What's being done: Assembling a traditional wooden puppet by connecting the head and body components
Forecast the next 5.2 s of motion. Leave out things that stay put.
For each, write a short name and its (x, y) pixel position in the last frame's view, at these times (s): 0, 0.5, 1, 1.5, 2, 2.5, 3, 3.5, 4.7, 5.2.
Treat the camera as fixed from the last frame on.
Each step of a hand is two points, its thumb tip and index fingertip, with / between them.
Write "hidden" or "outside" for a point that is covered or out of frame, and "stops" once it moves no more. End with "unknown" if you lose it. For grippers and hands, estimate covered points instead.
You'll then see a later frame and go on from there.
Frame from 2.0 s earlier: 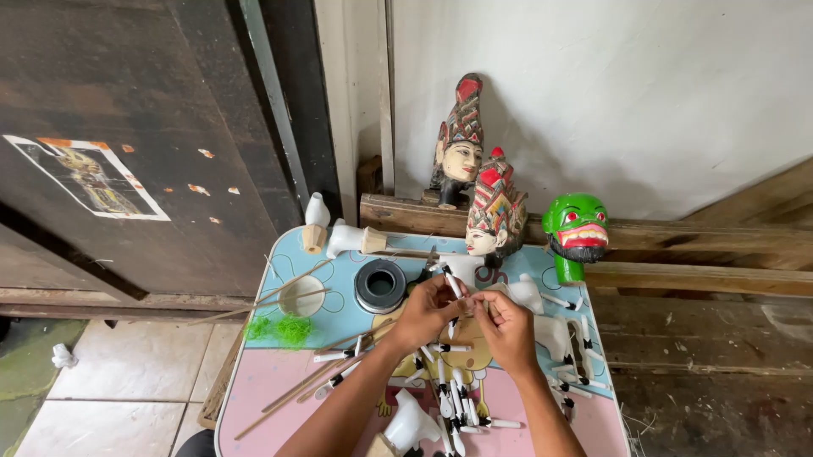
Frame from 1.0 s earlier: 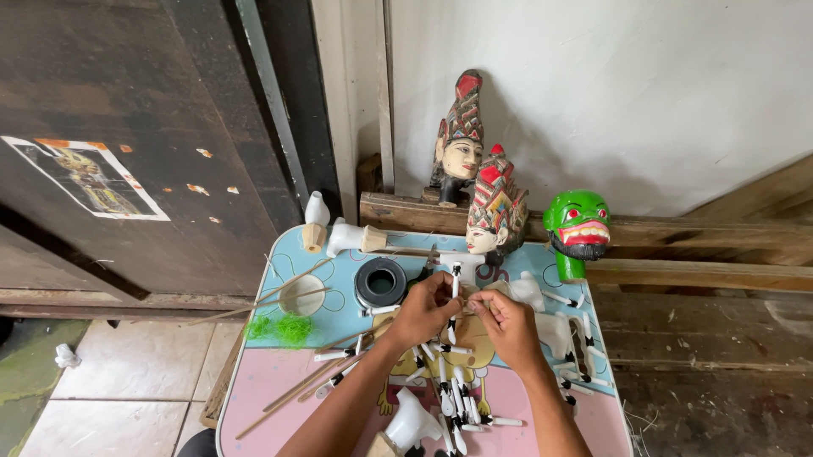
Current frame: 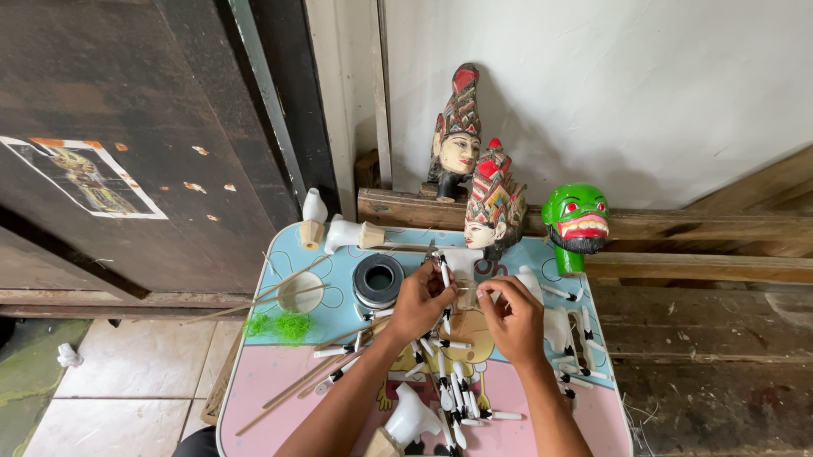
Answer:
white and black jointed puppet arm: (446, 282) (447, 284) (463, 302) (469, 306) (481, 311) (480, 306) (479, 323) (479, 320) (479, 287) (478, 281)
left hand: (453, 290)/(451, 282) (452, 293)/(448, 282) (473, 307)/(462, 280) (482, 305)/(475, 295) (491, 299)/(482, 301) (475, 288)/(477, 276) (473, 287)/(478, 286) (467, 279)/(471, 277) (446, 268)/(450, 270) (450, 270)/(457, 265)
right hand: (483, 289)/(478, 288) (514, 280)/(510, 279) (529, 282)/(527, 281) (528, 281)/(527, 278) (527, 282)/(526, 280) (496, 287)/(493, 285) (478, 292)/(476, 292) (474, 291)/(472, 291) (446, 329)/(446, 322) (443, 324)/(453, 323)

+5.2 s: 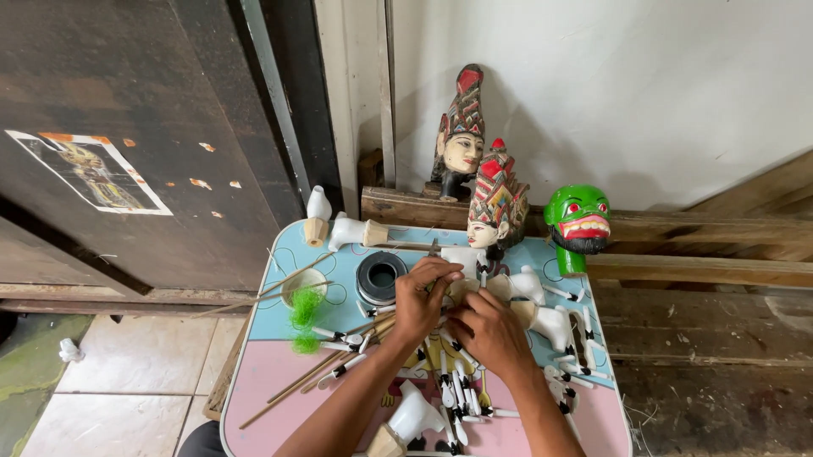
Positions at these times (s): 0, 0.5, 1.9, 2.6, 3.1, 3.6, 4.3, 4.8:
white and black jointed puppet arm: (483, 279) (482, 280) (482, 322) (482, 317) (485, 312) (481, 301) (477, 285) (477, 287)
left hand: (454, 269)/(462, 263) (457, 276)/(463, 271) (468, 283)/(474, 282) (469, 288)/(475, 285) (474, 287)/(477, 283) (473, 285)/(473, 281) (469, 280)/(470, 279) (469, 278)/(469, 279)
right hand: (446, 322)/(456, 322) (467, 319)/(451, 319) (474, 290)/(474, 280) (482, 286)/(477, 284) (489, 284)/(482, 284) (479, 290)/(491, 271) (475, 291)/(486, 272) (475, 288)/(480, 273)

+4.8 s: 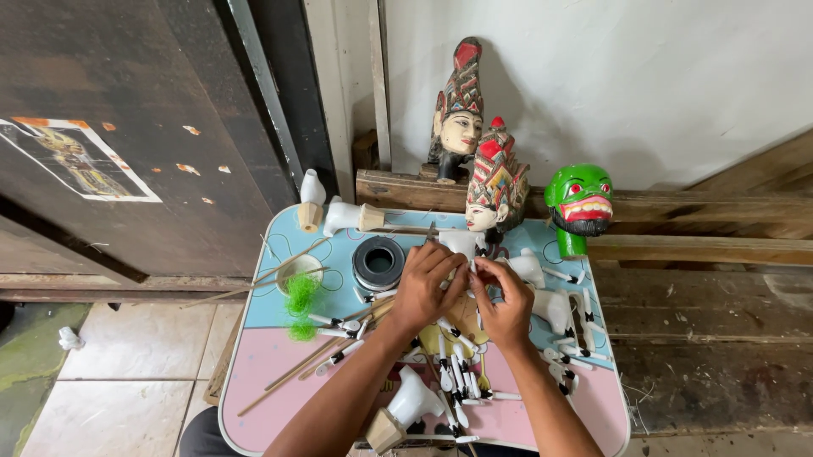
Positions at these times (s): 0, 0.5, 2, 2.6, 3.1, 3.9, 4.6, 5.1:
white and black jointed puppet arm: (474, 272) (475, 271) (475, 273) (476, 273) (475, 272) (484, 295) stops
right hand: (472, 272)/(477, 257) (473, 272)/(476, 255) (475, 271)/(474, 258) (474, 272)/(473, 258) (473, 274)/(474, 258) (480, 269)/(478, 265) (483, 270)/(479, 271) (484, 269)/(479, 274)

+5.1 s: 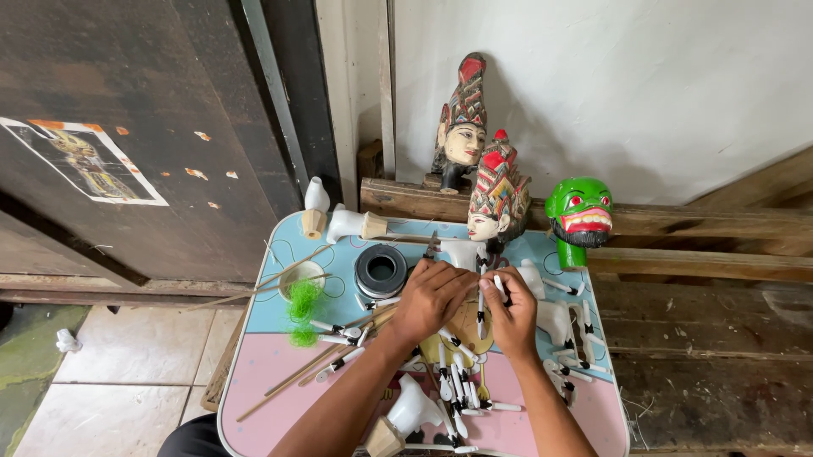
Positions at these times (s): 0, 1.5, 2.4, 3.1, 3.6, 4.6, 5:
white and black jointed puppet arm: (483, 302) (486, 300) (481, 293) (478, 286) stops
right hand: (485, 278)/(480, 283) (485, 275)/(484, 272) (496, 281)/(481, 264) (482, 283)/(476, 259) (483, 283)/(471, 264) (482, 283)/(472, 262) (479, 285)/(483, 259)

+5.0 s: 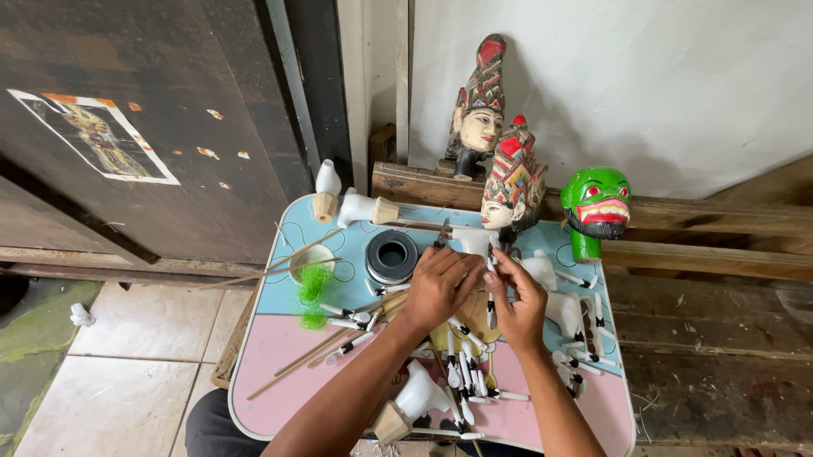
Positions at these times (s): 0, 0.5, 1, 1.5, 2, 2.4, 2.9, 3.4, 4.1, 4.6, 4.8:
white and black jointed puppet arm: (490, 273) (489, 274) (487, 274) (485, 270) (489, 294) stops
right hand: (492, 275)/(497, 249) (486, 277)/(496, 250) (486, 278)/(493, 252) (479, 280)/(485, 256) (492, 272)/(487, 265) (503, 267)/(495, 267) (497, 269)/(493, 266) (502, 268)/(495, 272) (505, 274)/(500, 275) (506, 271)/(513, 263) (505, 273)/(506, 265)

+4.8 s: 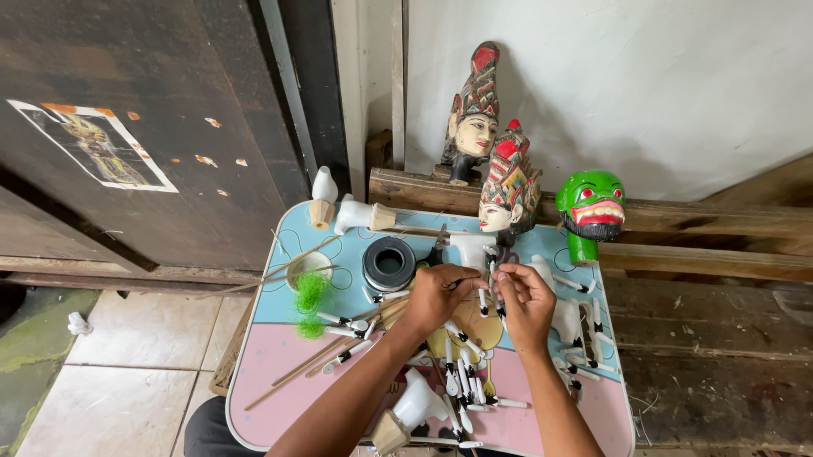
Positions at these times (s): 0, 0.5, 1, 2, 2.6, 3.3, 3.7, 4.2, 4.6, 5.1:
white and black jointed puppet arm: (486, 297) (489, 291) (484, 287) (458, 257) (462, 250) (460, 247) (460, 249) (461, 251) stops
left hand: (487, 278)/(485, 276) (479, 274)/(484, 272) (474, 271)/(478, 273) (453, 243)/(461, 247) (458, 236)/(466, 240) (455, 235)/(463, 239) (455, 236)/(463, 238) (459, 238)/(464, 240) (463, 238)/(467, 238) (467, 238)/(471, 240)
right hand: (501, 277)/(502, 269) (503, 275)/(504, 269) (503, 276)/(504, 270) (476, 279)/(475, 275) (458, 283)/(468, 286) (490, 264)/(488, 262) (494, 261)/(491, 257) (503, 257)/(501, 246) (496, 261)/(489, 254) (482, 265)/(488, 246)

